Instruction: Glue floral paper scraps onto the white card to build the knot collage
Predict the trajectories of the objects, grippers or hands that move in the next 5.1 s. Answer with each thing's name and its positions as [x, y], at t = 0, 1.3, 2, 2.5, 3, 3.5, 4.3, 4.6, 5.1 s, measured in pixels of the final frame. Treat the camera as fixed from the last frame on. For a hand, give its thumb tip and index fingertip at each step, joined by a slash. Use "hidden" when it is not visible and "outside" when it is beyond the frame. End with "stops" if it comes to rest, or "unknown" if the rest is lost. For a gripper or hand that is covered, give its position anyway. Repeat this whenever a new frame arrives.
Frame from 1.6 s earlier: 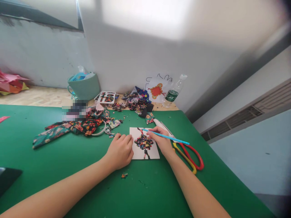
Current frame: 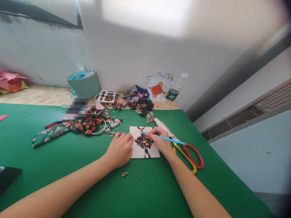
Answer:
blue pencil-shaped tool: [163, 138] [167, 138] [157, 139] [157, 139] [155, 140] [154, 140] [158, 139] [160, 138] [162, 137]
left hand: [131, 146]/[134, 140] [131, 146]/[134, 140] [131, 145]/[134, 140] [131, 145]/[133, 141] [133, 148]/[133, 146] stops
right hand: [148, 133]/[151, 137] [150, 131]/[151, 133] [143, 133]/[143, 134] [142, 135]/[142, 135] [140, 137]/[139, 137] [140, 138]/[139, 137] [143, 136]/[143, 137] [144, 134]/[145, 135] [147, 133]/[146, 134]

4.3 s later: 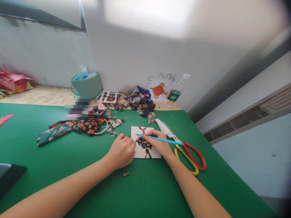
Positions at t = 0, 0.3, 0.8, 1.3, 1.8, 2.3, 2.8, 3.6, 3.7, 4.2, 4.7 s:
white card with floral knot collage: [145, 142] [145, 142] [145, 142] [145, 142] [145, 142] [145, 142] [145, 142] [145, 142] [146, 142] [141, 135] [142, 135]
left hand: [134, 148]/[134, 147] [133, 148]/[134, 147] [134, 148]/[134, 147] [134, 148]/[134, 147] [134, 148]/[134, 147] [133, 148]/[133, 147] [133, 148]/[134, 147] [132, 145]/[136, 135] [134, 148]/[137, 131] [135, 148]/[133, 128] [135, 151]/[133, 128]

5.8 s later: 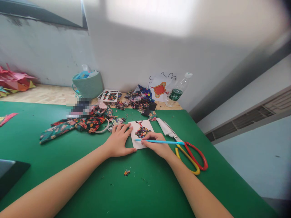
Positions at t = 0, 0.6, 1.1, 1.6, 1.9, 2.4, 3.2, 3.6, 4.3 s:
blue pencil-shaped tool: [159, 142] [161, 140] [162, 140] [163, 141] [166, 143] [165, 142] [165, 144] stops
right hand: [142, 141]/[143, 142] [144, 138]/[145, 139] [144, 137]/[147, 139] [145, 136]/[146, 136] [145, 138]/[147, 139] [145, 138]/[148, 140] [143, 138]/[146, 139] stops

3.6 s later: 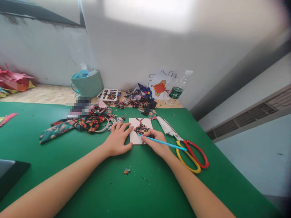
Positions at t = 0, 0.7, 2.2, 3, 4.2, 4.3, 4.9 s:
blue pencil-shaped tool: [165, 144] [163, 143] [176, 137] [168, 129] stops
left hand: [132, 143]/[135, 127] [127, 140]/[134, 127] [125, 137]/[132, 120] [128, 137]/[133, 123] [129, 138]/[134, 128] stops
right hand: [142, 137]/[145, 138] [143, 138]/[145, 140] [155, 129]/[157, 132] [148, 130]/[149, 131] [149, 128]/[152, 130] stops

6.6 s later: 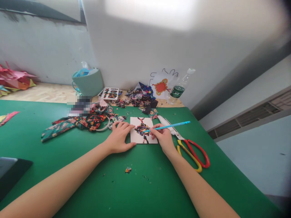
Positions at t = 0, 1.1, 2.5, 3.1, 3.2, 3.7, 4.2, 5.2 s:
blue pencil-shaped tool: [167, 127] [174, 127] [170, 134] [172, 133] [172, 133] [159, 139] [156, 140] [159, 140]
left hand: [135, 144]/[137, 127] [135, 143]/[136, 126] [128, 139]/[135, 124] [124, 134]/[133, 124] [124, 134]/[133, 124] [135, 142]/[136, 126] stops
right hand: [150, 128]/[152, 129] [157, 124]/[160, 125] [152, 127]/[154, 131] [155, 125]/[156, 128] [155, 125]/[156, 128] [143, 136]/[144, 137] [141, 138]/[141, 138] [143, 137]/[145, 140]

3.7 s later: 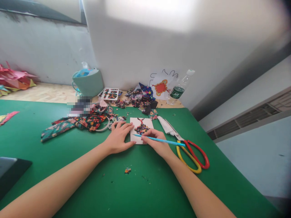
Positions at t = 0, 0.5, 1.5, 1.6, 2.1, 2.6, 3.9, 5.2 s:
blue pencil-shaped tool: [159, 140] [156, 141] [159, 141] [159, 141] [161, 140] [163, 139] [171, 135] [164, 127]
right hand: [143, 137]/[144, 137] [140, 138]/[140, 138] [142, 138]/[145, 140] [143, 138]/[145, 140] [145, 138]/[147, 141] [147, 137]/[148, 140] [154, 129]/[153, 129] [146, 135]/[148, 134]

